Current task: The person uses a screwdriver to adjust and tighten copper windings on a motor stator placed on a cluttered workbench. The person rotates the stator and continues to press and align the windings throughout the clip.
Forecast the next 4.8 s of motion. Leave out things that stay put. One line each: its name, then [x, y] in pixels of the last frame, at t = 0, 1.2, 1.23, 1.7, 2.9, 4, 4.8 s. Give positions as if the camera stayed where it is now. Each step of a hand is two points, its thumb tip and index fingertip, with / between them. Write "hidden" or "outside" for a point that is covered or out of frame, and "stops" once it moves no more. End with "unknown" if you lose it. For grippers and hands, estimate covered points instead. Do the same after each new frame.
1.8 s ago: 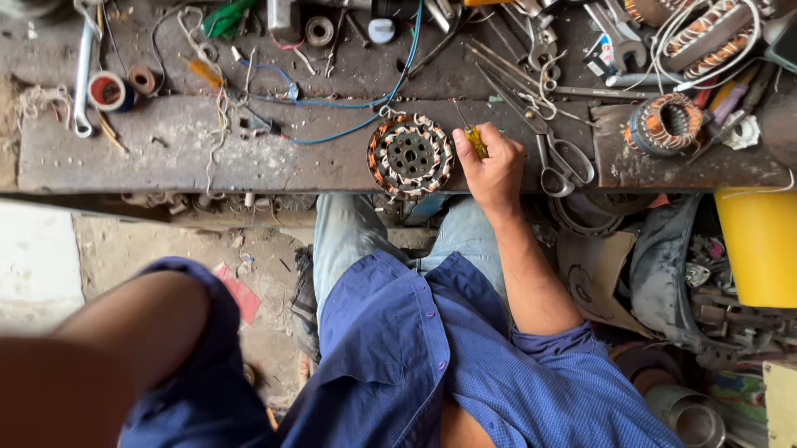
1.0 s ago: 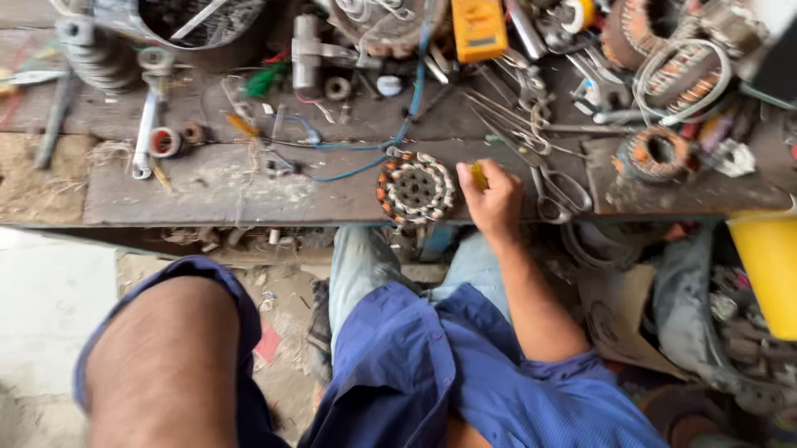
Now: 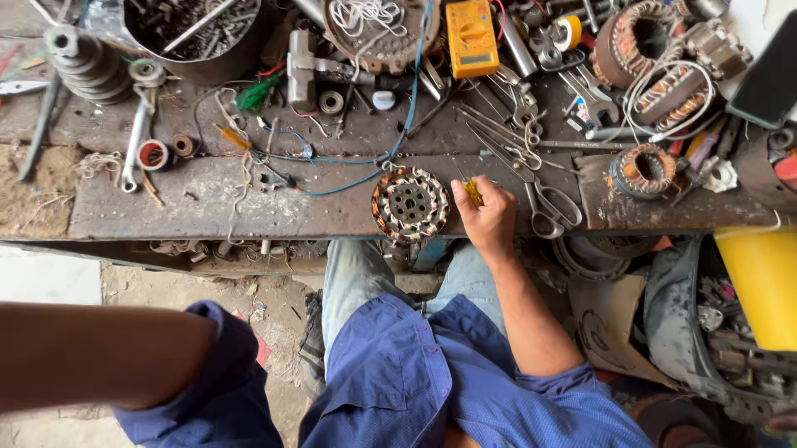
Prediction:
yellow-handled screwdriver: [471, 188] [443, 202] [443, 202] [449, 206] [473, 194] [463, 188] [465, 194]
left hand: [191, 279]/[189, 273] [395, 247]/[394, 236] [393, 247]/[392, 236] [385, 244]/[378, 241] [427, 129]/[416, 106] [433, 189]/[420, 168] [436, 182]/[416, 164]
right hand: [454, 179]/[469, 190] [428, 198]/[443, 201] [427, 199]/[442, 201] [432, 199]/[449, 207] [463, 194]/[469, 200] [450, 185]/[464, 191] [450, 187]/[468, 192]

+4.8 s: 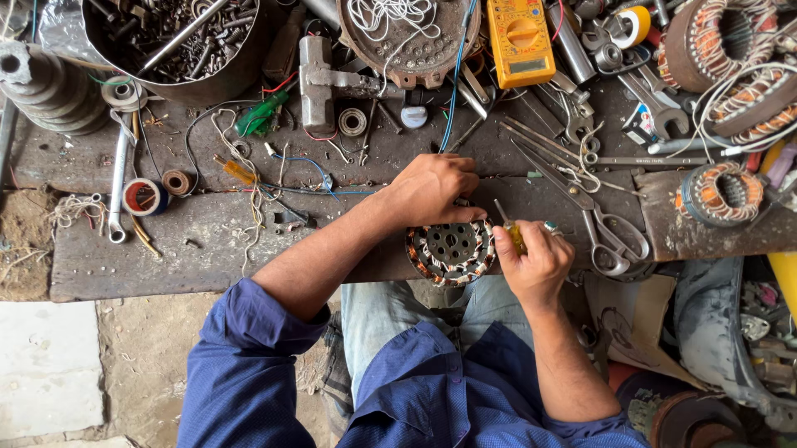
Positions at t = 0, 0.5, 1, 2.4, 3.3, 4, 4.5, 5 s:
yellow-handled screwdriver: [512, 231] [500, 233] [507, 235] [535, 240] [531, 238] [525, 244] stops
left hand: [479, 217]/[456, 195] [478, 212]/[456, 189] [478, 218]/[454, 198] [475, 186]/[451, 175] stops
right hand: [497, 225]/[514, 227] [485, 228]/[503, 228] [490, 229]/[508, 229] [512, 240]/[528, 233] [505, 237]/[523, 231] [502, 249]/[518, 239] [497, 244]/[519, 235] [492, 247]/[517, 241]

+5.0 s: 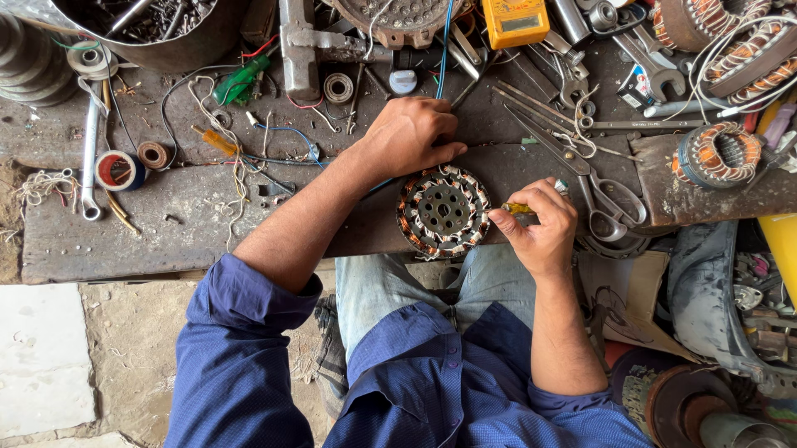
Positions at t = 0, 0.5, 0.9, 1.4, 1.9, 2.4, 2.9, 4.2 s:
yellow-handled screwdriver: [514, 208] [514, 208] [519, 207] [517, 207] [496, 221] [508, 219] [505, 201] [490, 245]
right hand: [485, 211]/[511, 205] [484, 210]/[511, 206] [492, 207]/[515, 199] [490, 212]/[507, 197] [474, 225]/[493, 209] [487, 222]/[510, 201] [497, 209]/[513, 195] [469, 244]/[489, 237]

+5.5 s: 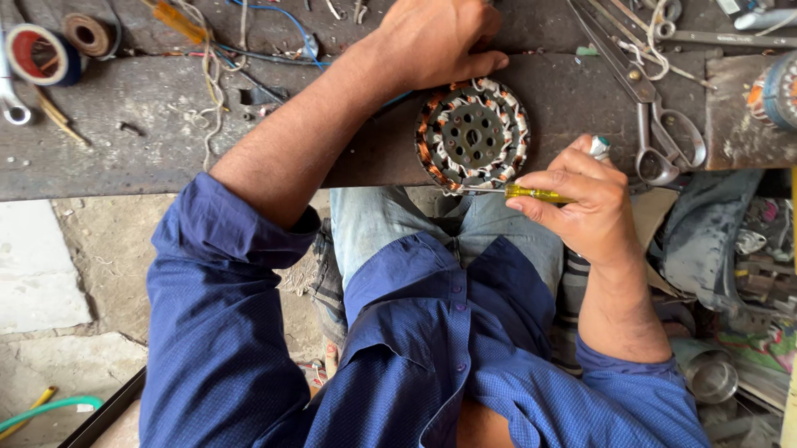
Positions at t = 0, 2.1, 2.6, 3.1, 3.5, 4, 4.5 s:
yellow-handled screwdriver: [523, 192] [526, 175] [529, 181] [593, 123] [572, 122] [599, 124] [595, 124]
left hand: [500, 64]/[474, 43] [501, 56]/[480, 36] [504, 62]/[472, 47] [519, 68]/[484, 51] [530, 105]/[503, 90] [502, 201]/[493, 185] outside
right hand: [508, 203]/[522, 178] [512, 188]/[526, 168] [506, 191]/[523, 172] [600, 127]/[598, 118] [587, 130]/[586, 121] [616, 129]/[599, 123] [614, 128]/[591, 126]

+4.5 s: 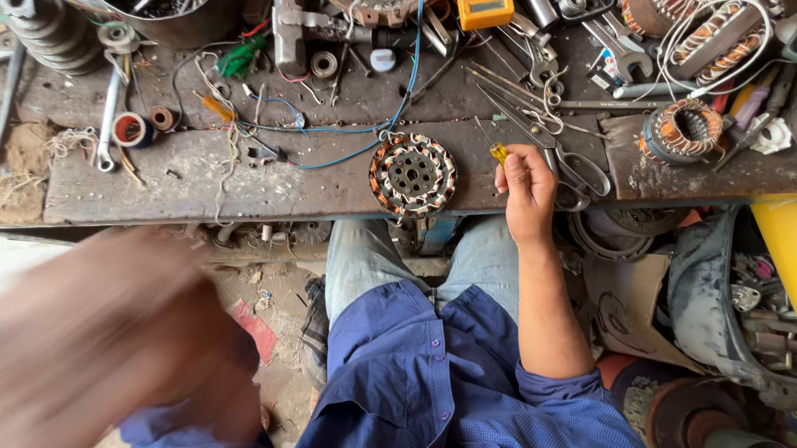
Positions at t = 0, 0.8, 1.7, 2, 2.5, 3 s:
yellow-handled screwdriver: [499, 153] [493, 150] [486, 153] [483, 151] [480, 157] [479, 163]
left hand: [221, 357]/[248, 278] [407, 217]/[405, 209] [405, 204]/[401, 190] [406, 205]/[404, 196] [403, 211]/[398, 202] [404, 212]/[399, 206]
right hand: [511, 154]/[499, 157] [504, 153]/[498, 151] [493, 155]/[493, 152] [490, 152]/[490, 150] [486, 160]/[488, 159] [484, 166]/[486, 162]

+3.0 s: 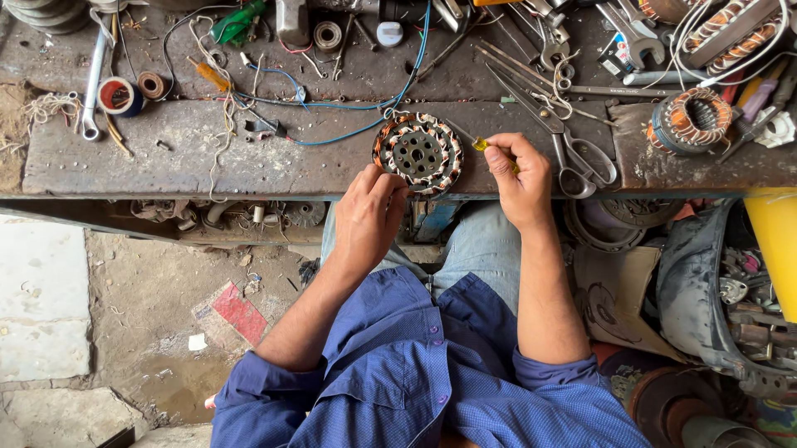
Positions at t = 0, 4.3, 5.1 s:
yellow-handled screwdriver: [482, 146] [441, 167] [435, 193]
right hand: [487, 149]/[489, 145] [444, 183]/[438, 160] [436, 204]/[426, 185]

